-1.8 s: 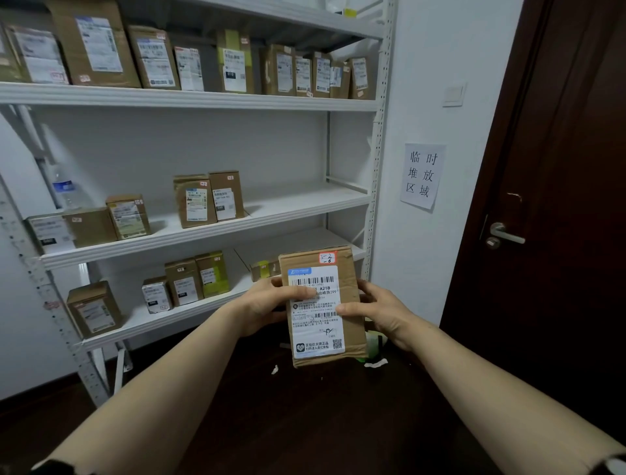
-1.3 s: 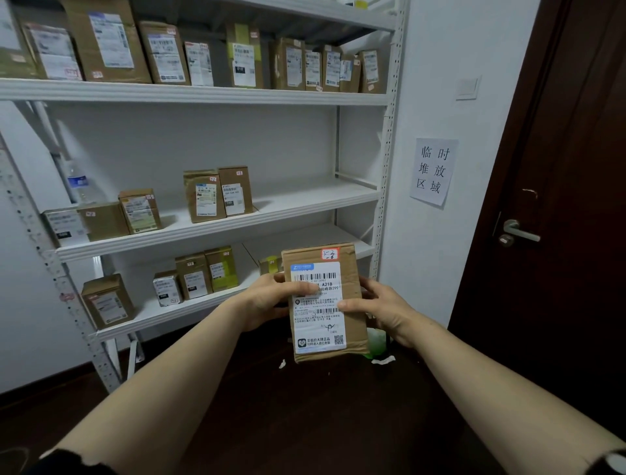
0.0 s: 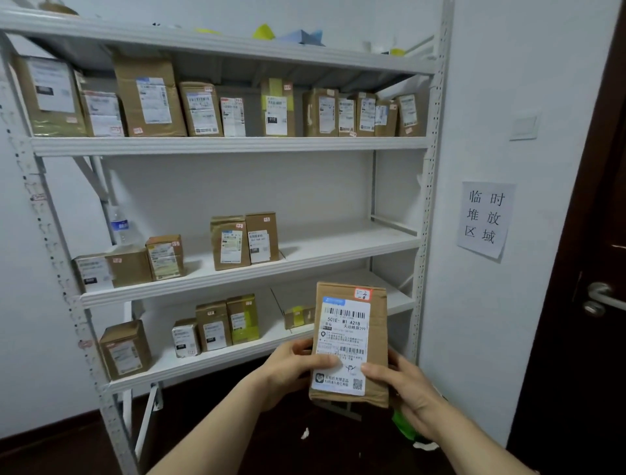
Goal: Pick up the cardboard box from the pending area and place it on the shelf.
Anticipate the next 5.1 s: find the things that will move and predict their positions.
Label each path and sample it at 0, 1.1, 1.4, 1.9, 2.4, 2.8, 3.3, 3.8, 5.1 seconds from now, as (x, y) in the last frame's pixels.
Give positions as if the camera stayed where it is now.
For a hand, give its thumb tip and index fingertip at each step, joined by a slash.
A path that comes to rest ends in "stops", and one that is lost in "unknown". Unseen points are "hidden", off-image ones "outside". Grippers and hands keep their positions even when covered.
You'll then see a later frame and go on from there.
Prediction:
cardboard box with blue-marked shipping label: (350, 343) (314, 232) (303, 235) (291, 236) stops
left hand: (338, 366)/(338, 351) (285, 262)/(289, 255) (281, 263)/(283, 254) (282, 265)/(283, 259) (283, 262)/(283, 259) (309, 271)/(311, 258) (444, 352)/(463, 325) unknown
right hand: (359, 378)/(366, 345) (316, 248)/(324, 237) (307, 249)/(314, 235) (295, 252)/(295, 242) (300, 260)/(309, 246) (330, 278)/(347, 272) (473, 381)/(520, 393) unknown

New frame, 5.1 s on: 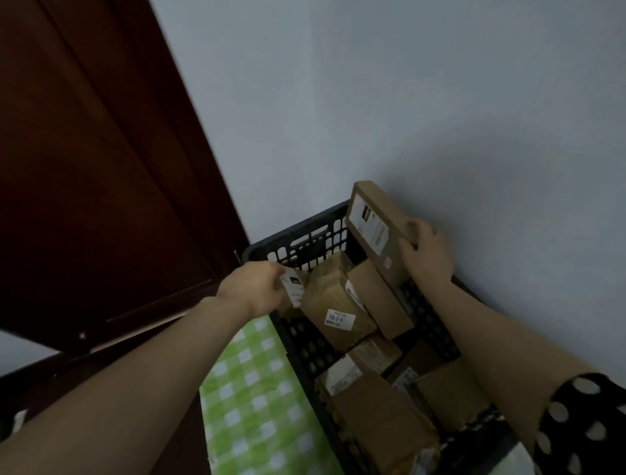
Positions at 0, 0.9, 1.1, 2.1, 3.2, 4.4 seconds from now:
flat cardboard box with 010 label: (379, 233) outside outside hidden hidden hidden
left hand: (280, 288)/(285, 268) outside unknown
right hand: (404, 238)/(413, 220) outside unknown

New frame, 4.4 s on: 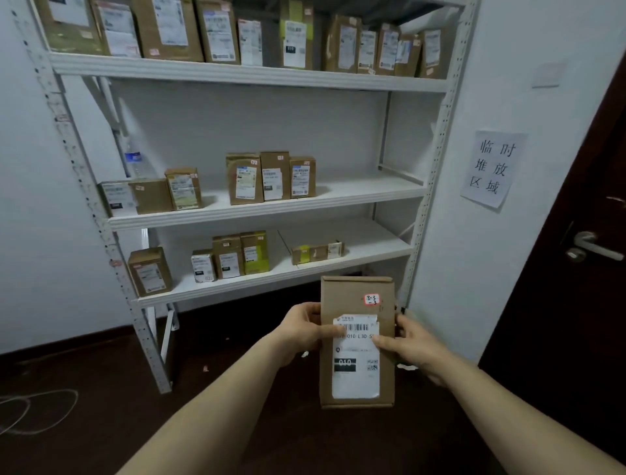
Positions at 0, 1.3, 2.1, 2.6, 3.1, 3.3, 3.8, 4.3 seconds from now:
flat cardboard box with 010 label: (357, 342) (308, 272) (212, 282) (219, 280) (229, 276) (225, 276) (208, 278) (218, 268)
taped cardboard box with 060 label: (228, 257) (228, 257) (228, 257) (228, 257) (228, 257) (228, 257) (225, 261) (255, 277)
left hand: (346, 330)/(335, 310) (303, 273)/(294, 267) (205, 272)/(201, 266) (212, 268)/(207, 266) (220, 263)/(217, 264) (218, 263)/(213, 267) (205, 271)/(195, 270) (209, 271)/(208, 262)
right hand: (373, 341)/(375, 323) (318, 264)/(314, 248) (218, 272)/(223, 259) (223, 267)/(225, 263) (231, 262)/(232, 260) (231, 246)/(232, 243) (229, 249)/(224, 238) (245, 259)/(251, 251)

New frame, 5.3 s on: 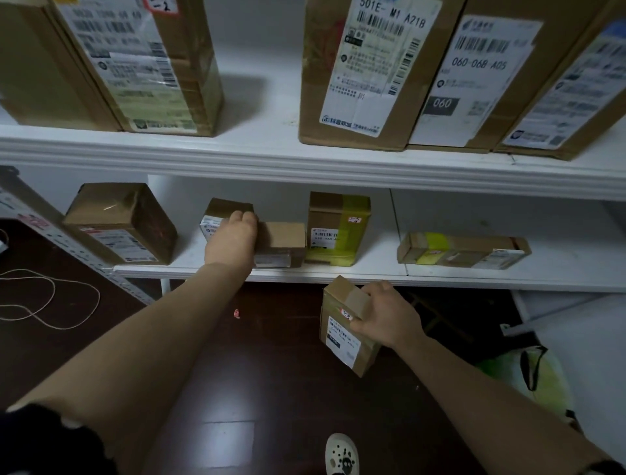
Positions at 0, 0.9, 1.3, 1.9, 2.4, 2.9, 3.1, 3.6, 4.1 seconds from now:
flat cardboard box with 010 label: (278, 245) (279, 236) (264, 251) (249, 249) (264, 234) (265, 225) (263, 233) stops
taped cardboard box with 060 label: (349, 327) (335, 320) (326, 323) (301, 302) (311, 305) (312, 303) (311, 303) (252, 292) (208, 230)
left hand: (241, 251)/(246, 225) (243, 238)/(253, 187) (232, 247)/(247, 192) (237, 286)/(265, 234) (244, 254)/(258, 205) (241, 250)/(256, 200) (247, 254)/(256, 212) (172, 285)/(180, 238) (100, 159)/(140, 88)
right hand: (346, 316)/(360, 291) (334, 311)/(343, 278) (329, 312)/(332, 283) (294, 280)/(306, 254) (307, 280)/(317, 248) (310, 278)/(321, 246) (310, 279)/(320, 247) (246, 283)/(239, 212) (156, 179)/(138, 76)

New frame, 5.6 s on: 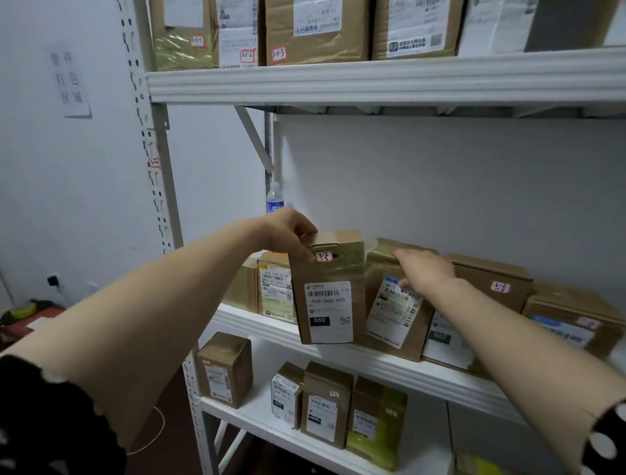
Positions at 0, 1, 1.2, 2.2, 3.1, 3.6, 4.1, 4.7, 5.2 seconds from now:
taped cardboard box with 060 label: (329, 289) (240, 356) (231, 354) (281, 304) (334, 284) (336, 285) (333, 284) (333, 284) hidden
left hand: (313, 260)/(317, 243) (221, 325)/(236, 308) (208, 323)/(226, 303) (250, 272)/(268, 251) (317, 253)/(329, 233) (320, 257)/(331, 230) (329, 251)/(340, 209) (447, 450)/(472, 409) unknown
right hand: (401, 279)/(398, 257) (328, 283)/(315, 272) (320, 280)/(309, 269) (347, 272)/(366, 227) (395, 289)/(388, 244) (385, 292)/(397, 239) (380, 285)/(396, 227) (499, 468)/(542, 423) unknown

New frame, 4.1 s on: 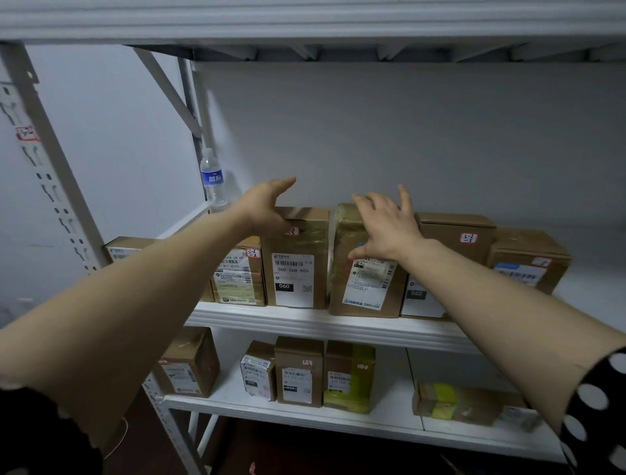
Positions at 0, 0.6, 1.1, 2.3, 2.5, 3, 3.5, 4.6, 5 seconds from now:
left hand: (287, 225)/(292, 175) (439, 414)/(452, 366) unknown
right hand: (345, 253)/(355, 190) (484, 416)/(516, 367) unknown

